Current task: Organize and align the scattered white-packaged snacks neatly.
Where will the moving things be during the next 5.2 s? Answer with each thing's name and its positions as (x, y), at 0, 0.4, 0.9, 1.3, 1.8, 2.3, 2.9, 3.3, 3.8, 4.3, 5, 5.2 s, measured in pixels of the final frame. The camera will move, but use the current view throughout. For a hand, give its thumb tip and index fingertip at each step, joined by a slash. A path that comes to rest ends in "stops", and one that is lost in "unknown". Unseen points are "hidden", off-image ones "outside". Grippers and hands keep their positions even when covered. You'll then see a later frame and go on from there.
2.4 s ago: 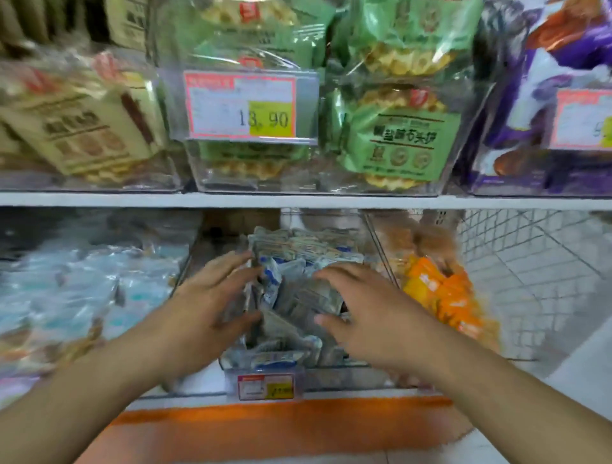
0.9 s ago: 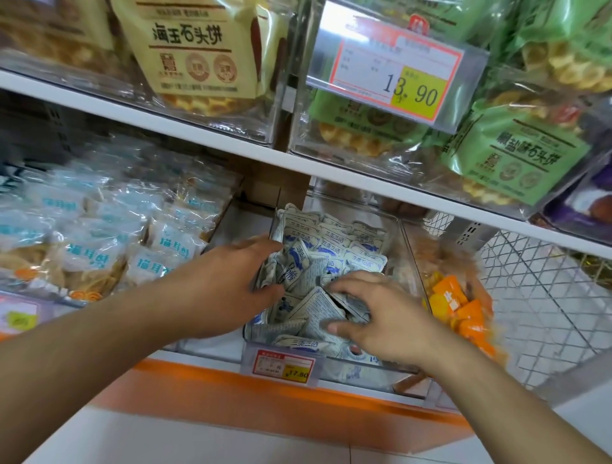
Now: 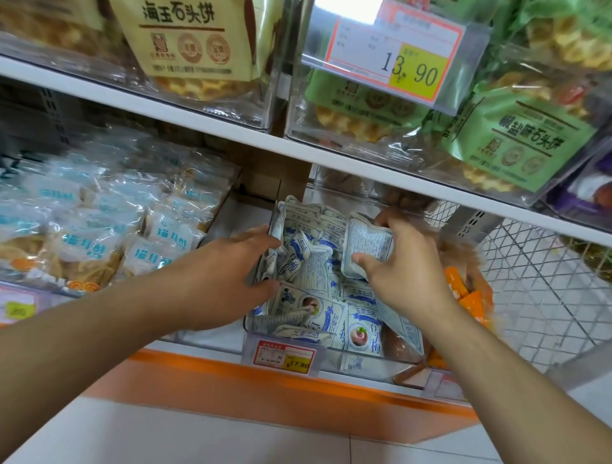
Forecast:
white and blue snack packet: (366, 247) (354, 268) (382, 267) stops
white and blue snack packet: hidden hidden (293, 250) (287, 244) (348, 215) (320, 258) (317, 275) (344, 259) (375, 280) (341, 286) (287, 315) (294, 321)
left hand: (283, 282)/(287, 234) (284, 281)/(286, 227) (277, 318)/(280, 220) (274, 318)/(277, 218) (272, 316)/(277, 218) (275, 315)/(280, 219) (300, 281)/(303, 248) (326, 260)/(332, 249) (364, 284)/(352, 236) (308, 296)/(315, 269) (257, 269)/(278, 228) (258, 275)/(276, 230)
right hand: (353, 251)/(371, 228) (343, 284)/(365, 225) (268, 236)/(300, 222) (288, 242)/(309, 257) (362, 221)/(375, 228) (364, 261)/(356, 229) (344, 256)/(347, 265) (406, 236)/(377, 263) (387, 283)/(392, 258) (359, 277)/(363, 271) (300, 308)/(300, 317) (289, 267)/(284, 270)

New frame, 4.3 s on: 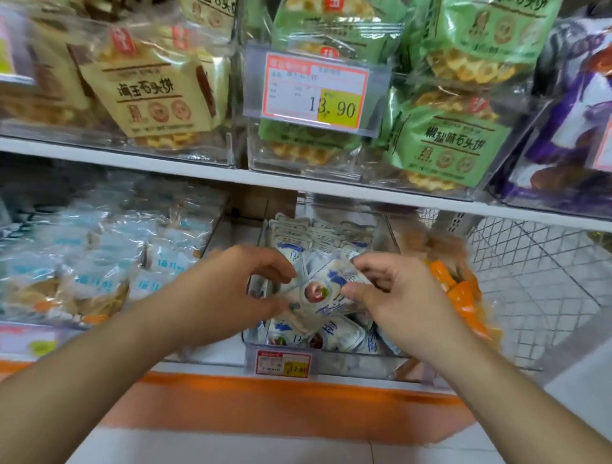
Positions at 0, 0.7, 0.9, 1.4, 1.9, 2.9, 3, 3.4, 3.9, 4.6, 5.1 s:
white and blue snack packet: (325, 292) (281, 325) (288, 330) stops
white and blue snack packet: hidden (257, 287) (257, 287) (265, 281) (300, 253) (302, 312) (293, 316) (286, 320) (275, 314) stops
white and blue snack packet: hidden hidden hidden hidden hidden hidden (328, 283) (317, 300) (330, 289) (336, 333) (332, 327)
left hand: (293, 304)/(297, 279) (247, 285)/(263, 246) (249, 291)/(261, 248) (251, 287)/(262, 247) (284, 280)/(275, 250) (296, 307)/(300, 301) (294, 321)/(299, 301) (290, 337)/(304, 295) (280, 330)/(296, 281) (271, 326)/(287, 300) (267, 332)/(293, 294)
right hand: (340, 282)/(344, 276) (291, 317)/(292, 325) (279, 280)/(274, 284) (274, 276)/(273, 276) (338, 246)/(340, 239) (311, 311)/(299, 309) (317, 315)/(298, 315) (318, 313)/(306, 293) (345, 282)/(343, 273) (365, 323)/(352, 324) (316, 269)/(302, 260)

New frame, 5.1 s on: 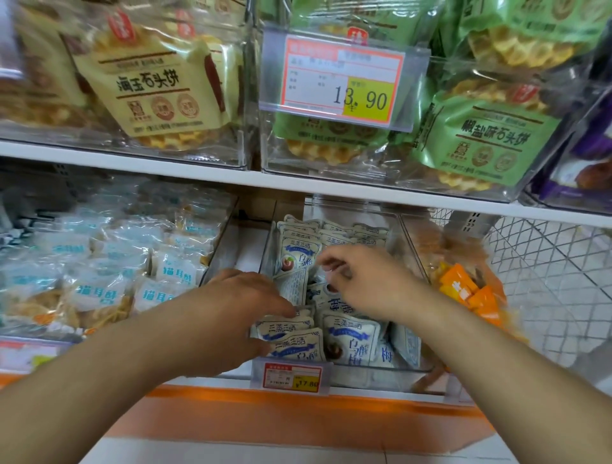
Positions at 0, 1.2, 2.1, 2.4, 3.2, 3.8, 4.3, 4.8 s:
white and blue snack packet: (330, 297) (321, 282) (308, 330) (315, 322) (319, 342) stops
white and blue snack packet: hidden hidden hidden hidden (337, 291) (341, 299) (376, 313) (371, 346)
left hand: (281, 345)/(308, 302) (297, 294)/(302, 269) (327, 308)/(337, 294) (327, 313)/(338, 299) (303, 329)/(311, 267) (312, 331)/(306, 301) (312, 328)/(308, 302) (313, 330)/(315, 305)
right hand: (331, 275)/(315, 265) (394, 285)/(364, 272) (312, 333)/(327, 336) (328, 327)/(340, 333) (357, 294)/(352, 264) (359, 295)/(362, 302) (382, 281)/(381, 286) (378, 321)/(371, 322)

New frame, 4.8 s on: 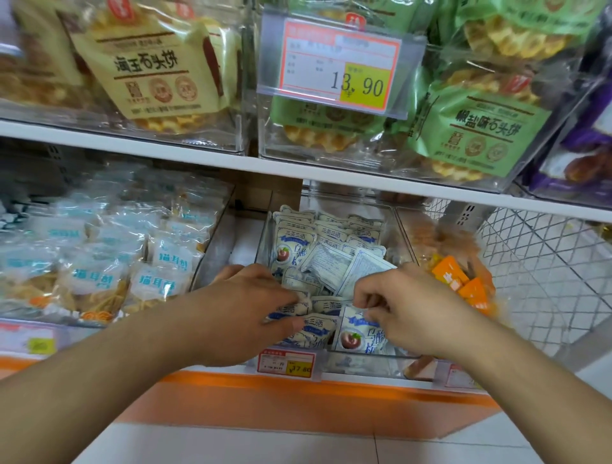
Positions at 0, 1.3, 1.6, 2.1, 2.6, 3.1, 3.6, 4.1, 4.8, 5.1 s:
white and blue snack packet: (328, 265) (311, 269) (323, 239) (344, 253) (370, 253) (327, 252) (320, 264) (337, 275) (313, 231) (289, 262)
white and blue snack packet: hidden hidden (316, 254) (329, 273) (346, 300) (288, 250) (279, 253) (284, 240) (245, 227) (242, 224)
left hand: (307, 315)/(309, 293) (309, 323)/(293, 295) (307, 322)/(298, 299) (328, 298)/(302, 231) (333, 293)/(333, 257) (309, 275)/(302, 253) (316, 270)/(303, 242) (305, 271)/(297, 250) (254, 223)/(252, 214) (251, 223)/(249, 212)
right hand: (370, 309)/(364, 310) (315, 267)/(331, 267) (343, 232)/(359, 233) (367, 246)/(364, 246) (396, 248)/(392, 250) (338, 290)/(340, 278) (316, 276)/(337, 289) (316, 289)/(337, 269) (310, 241)/(316, 220) (290, 260)/(298, 268)

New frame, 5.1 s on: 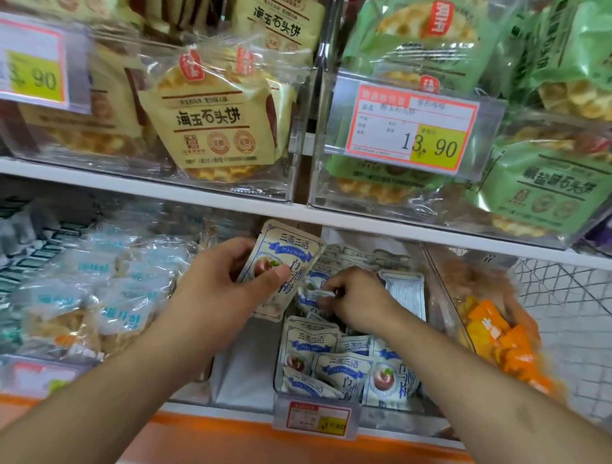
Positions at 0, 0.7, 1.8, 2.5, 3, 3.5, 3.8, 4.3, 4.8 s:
white and blue snack packet: (316, 299) (329, 308) stops
white and blue snack packet: (279, 268) (349, 265) (317, 297) (314, 302) (320, 284) (340, 287) (351, 283) (350, 288) (343, 289)
left hand: (289, 267)/(286, 254) (304, 314)/(304, 264) (298, 307)/(306, 269) (298, 307)/(310, 272) (297, 306)/(310, 269) (298, 305)/(307, 262) (298, 304)/(305, 261) (298, 304)/(302, 257) (298, 309)/(305, 265)
right hand: (317, 298)/(325, 307) (365, 270)/(368, 268) (323, 302)/(327, 293) (316, 310)/(319, 307) (328, 278)/(331, 273) (352, 310)/(329, 268) (359, 273)/(357, 277) (365, 297)/(350, 277) (338, 301)/(329, 304)

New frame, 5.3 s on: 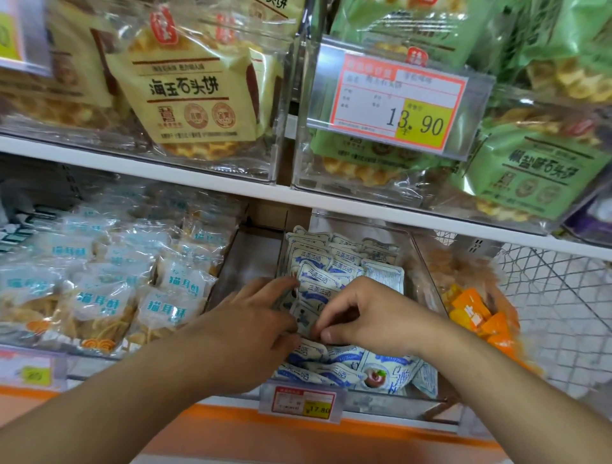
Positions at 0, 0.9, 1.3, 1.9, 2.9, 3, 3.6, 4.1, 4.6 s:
white and blue snack packet: (312, 304) (322, 300) (315, 311) (303, 296) (309, 302) (308, 301) (300, 307) (305, 318) (305, 308)
white and blue snack packet: (320, 276) hidden hidden hidden hidden hidden (305, 276) (308, 280) (308, 280)
left hand: (302, 333)/(300, 329) (294, 340)/(308, 331) (296, 340)/(309, 333) (295, 342)/(311, 332) (294, 341)/(314, 331) (295, 340)/(314, 331) (292, 339)/(311, 324) (294, 341)/(308, 289) (292, 332)/(301, 311)
right hand: (322, 331)/(315, 332) (326, 307)/(327, 290) (320, 300)/(317, 312) (311, 304)/(304, 300) (307, 324)/(309, 278) (304, 327)/(302, 277) (304, 309)/(297, 248) (318, 309)/(312, 315) (319, 305)/(316, 305)

